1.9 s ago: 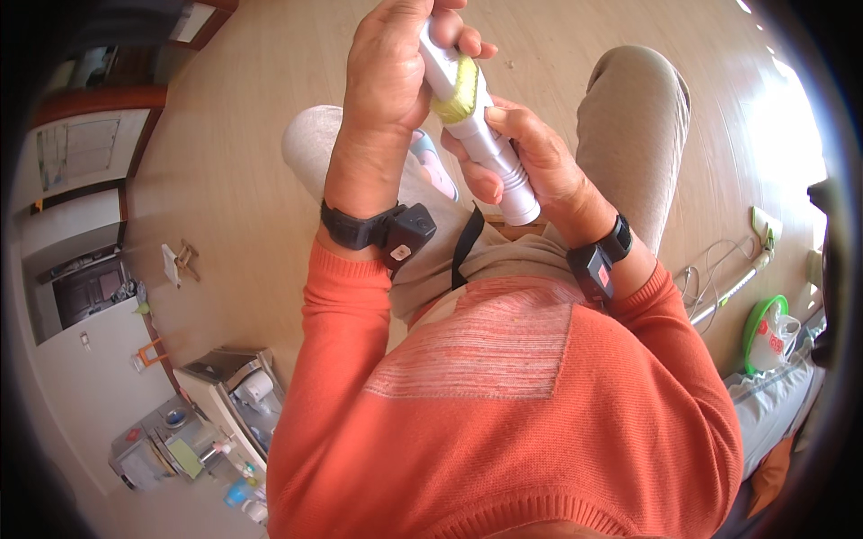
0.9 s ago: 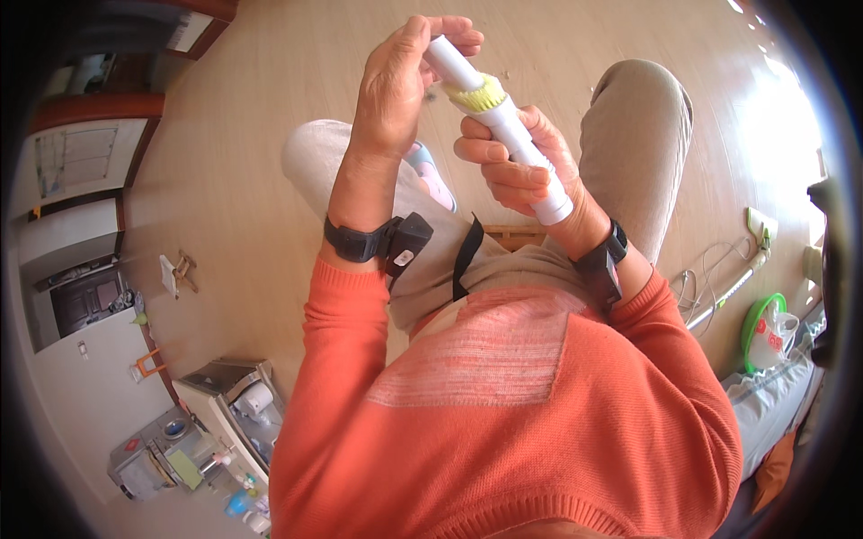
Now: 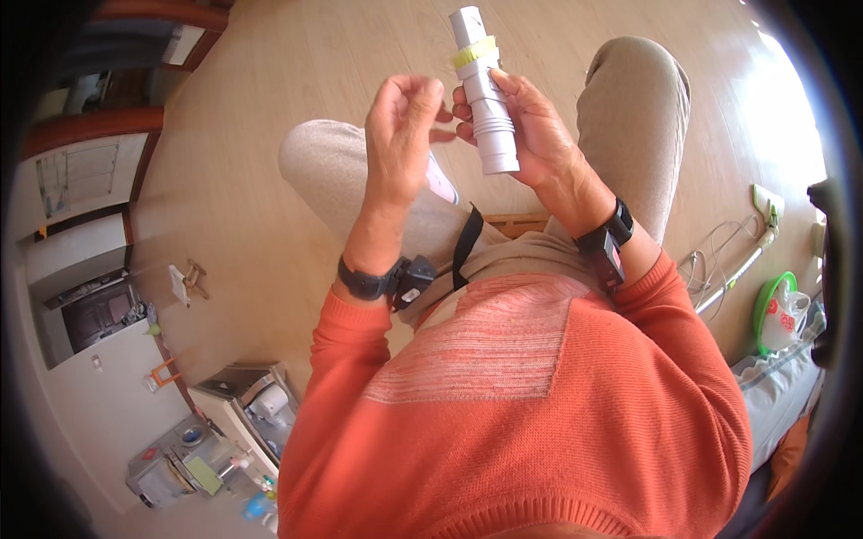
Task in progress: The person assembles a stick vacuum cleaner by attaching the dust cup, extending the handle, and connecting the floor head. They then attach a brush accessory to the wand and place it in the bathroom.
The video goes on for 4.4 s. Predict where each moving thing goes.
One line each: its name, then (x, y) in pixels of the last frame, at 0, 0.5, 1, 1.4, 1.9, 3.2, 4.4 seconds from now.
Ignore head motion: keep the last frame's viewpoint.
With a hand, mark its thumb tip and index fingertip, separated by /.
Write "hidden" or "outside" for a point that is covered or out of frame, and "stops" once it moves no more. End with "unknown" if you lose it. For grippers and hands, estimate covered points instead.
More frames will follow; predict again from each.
white vacuum brush attachment with green bristles: (485, 94) (490, 101) (493, 97) (495, 99) (488, 89) (466, 64) (475, 62)
left hand: (436, 80)/(443, 85) (462, 84)/(503, 103) (467, 80)/(503, 97) (484, 94)/(510, 117) (508, 138)/(492, 120) (442, 55)/(453, 22) (475, 67)/(473, 46)
right hand: (499, 70)/(461, 81) (490, 79)/(471, 90) (491, 81)/(485, 96) (492, 80)/(481, 95) (499, 73)/(479, 82) (485, 85)/(465, 85) (485, 92)/(481, 95)

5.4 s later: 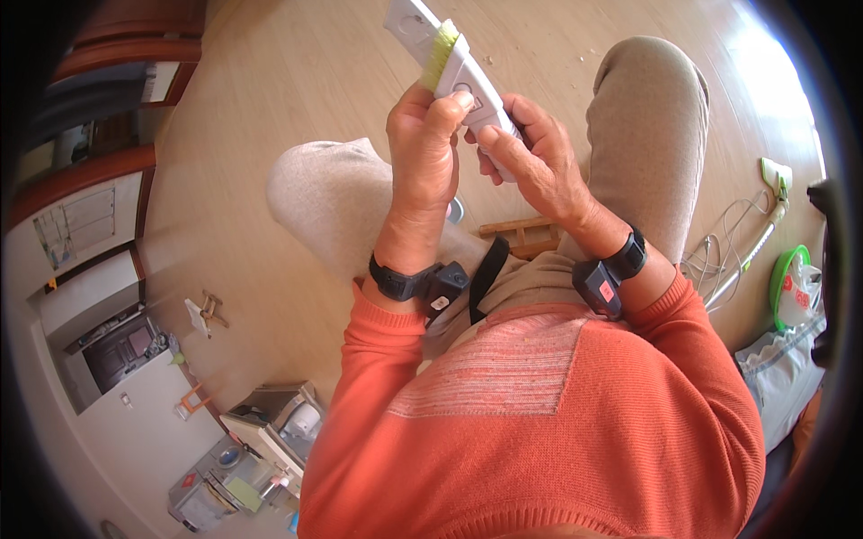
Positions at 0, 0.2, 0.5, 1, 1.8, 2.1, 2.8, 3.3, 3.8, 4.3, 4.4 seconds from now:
white vacuum brush attachment with green bristles: (462, 88) (459, 88) (467, 90) (468, 89) (487, 83) (488, 78) (514, 107) (521, 104) (527, 100) (515, 109) (512, 112)
left hand: (460, 95)/(469, 89) (453, 92)/(468, 88) (451, 88)/(478, 99) (456, 86)/(471, 88) (479, 93)/(495, 76) (479, 90)/(495, 74) (528, 114)/(520, 82) (530, 127)/(518, 99) (523, 136)/(502, 111) (514, 131)/(477, 93) (518, 132)/(479, 93)
right hand: (483, 129)/(475, 119) (495, 118)/(467, 123) (514, 97)/(464, 124) (514, 91)/(470, 127) (543, 83)/(478, 101) (540, 87)/(480, 114) (535, 83)/(500, 89) (560, 68)/(517, 59) (569, 75)/(530, 52) (516, 160)/(521, 70) (514, 159)/(520, 72)

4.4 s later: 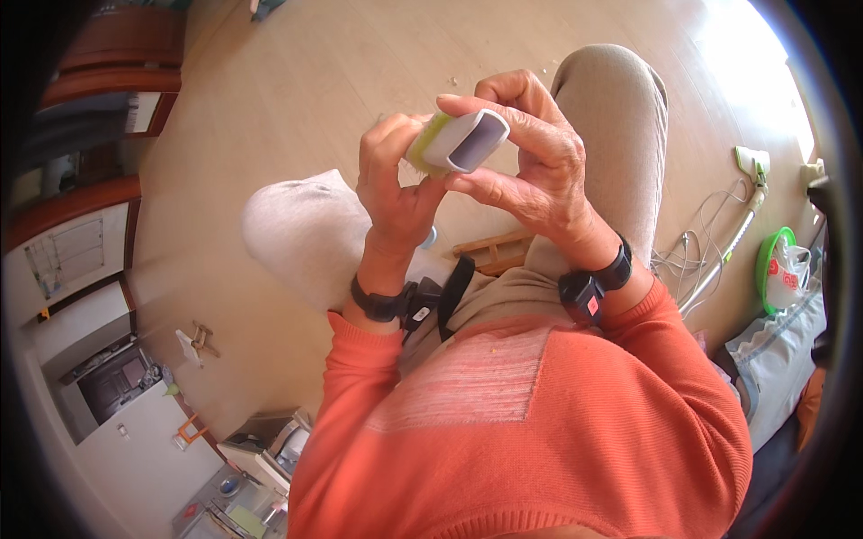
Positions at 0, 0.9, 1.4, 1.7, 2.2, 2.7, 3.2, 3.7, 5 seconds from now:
white vacuum brush attachment with green bristles: (449, 143) (475, 165) (463, 179) (454, 177) (420, 130) (417, 93) (422, 96) (406, 101) (392, 110)
left hand: (462, 159)/(419, 127) (482, 163)/(482, 148) (471, 151)/(483, 154) (465, 151)/(475, 150) (403, 93)/(430, 94) (386, 64)/(407, 58) (389, 56)/(406, 49) (343, 71)/(379, 52) (306, 87)/(355, 51)
right hand: (448, 190)/(449, 105) (514, 77)/(514, 78) (477, 92)/(481, 91) (477, 89)/(473, 99) (444, 135)/(441, 131) (421, 122)/(428, 140) (430, 129)/(434, 148) (436, 128)/(421, 151) (424, 165)/(435, 127)

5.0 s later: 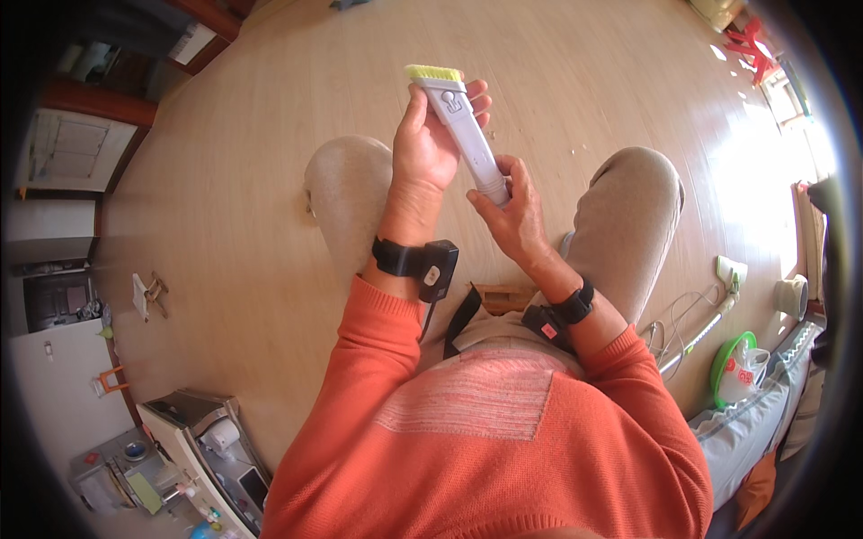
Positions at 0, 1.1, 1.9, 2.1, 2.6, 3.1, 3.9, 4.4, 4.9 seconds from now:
white vacuum brush attachment with green bristles: (468, 137) (527, 233) (505, 260) (529, 220) (498, 236) (484, 192) (472, 168) (577, 197) hidden
left hand: (409, 83)/(459, 75) (408, 78)/(393, 51) (381, 101)/(379, 97) (385, 96)/(384, 93) (402, 98)/(397, 94) (394, 86)/(387, 99) (457, 96)/(456, 105) (409, 54)/(402, 67) (427, 86)/(424, 91)
right hand: (473, 194)/(493, 166) (535, 249)/(538, 241) (519, 256)/(521, 253) (530, 234)/(534, 232) (512, 238)/(518, 235) (506, 198)/(497, 221) (490, 183)/(478, 194) (574, 212)/(575, 222) (561, 242)/(562, 246)

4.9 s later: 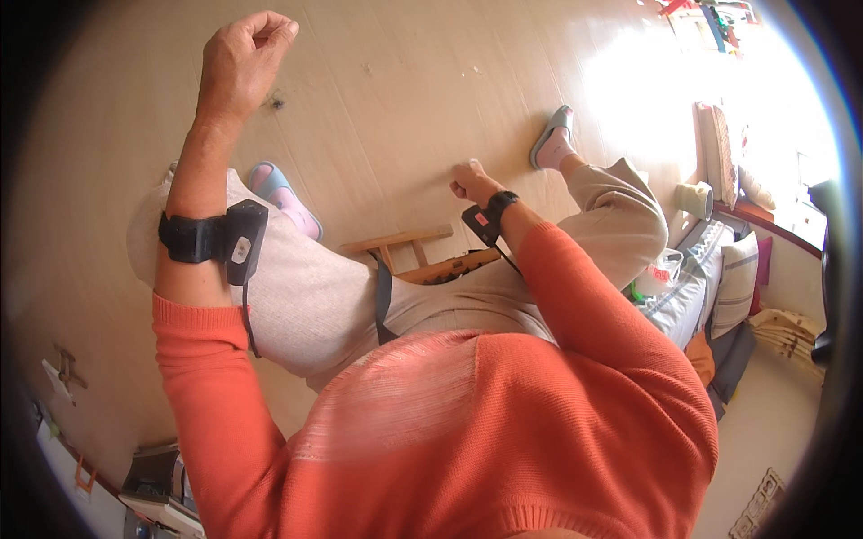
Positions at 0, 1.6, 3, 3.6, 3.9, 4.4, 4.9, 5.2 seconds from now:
white vacuum brush attachment with green bristles: hidden (485, 141) (487, 122) (473, 94) (438, 70) (441, 94) (459, 101) outside
left hand: (294, 24)/(287, 31) (275, 56)/(268, 64) (307, 56)/(289, 69) (343, 99)/(339, 76) (343, 175)/(337, 149) (375, 204)/(375, 178) (401, 187)/(373, 173) (190, 289)/(168, 279)
right hand: (455, 171)/(457, 176) (473, 162)/(482, 159) (491, 127)/(481, 133) (533, 160)/(495, 93) (483, 106)/(464, 82) (469, 105)/(454, 107) (525, 96)/(505, 101) outside/(681, 8)

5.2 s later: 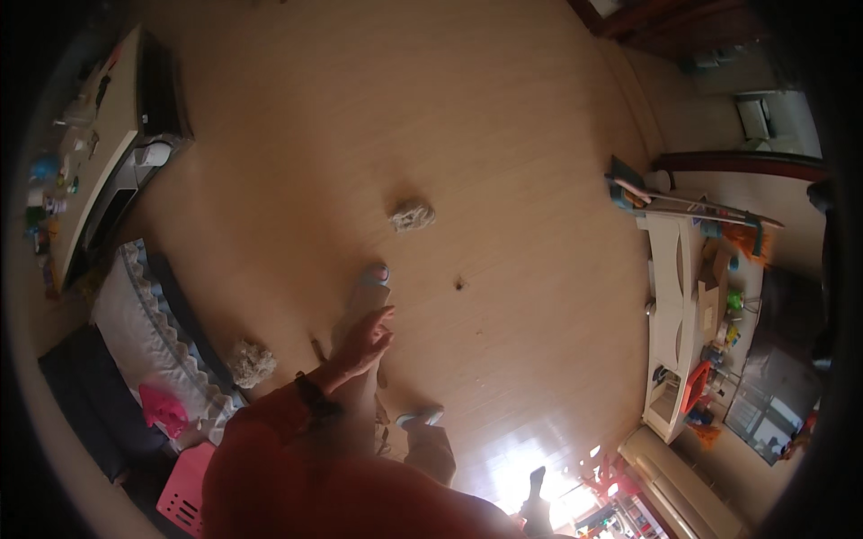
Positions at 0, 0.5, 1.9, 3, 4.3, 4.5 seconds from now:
white vacuum brush attachment with green bristles: (535, 485) (568, 386) hidden hidden hidden hidden
left hand: (387, 338)/(387, 313) (203, 337)/(200, 341) outside unknown
right hand: (531, 479)/(526, 482) (580, 387)/(563, 389) unknown

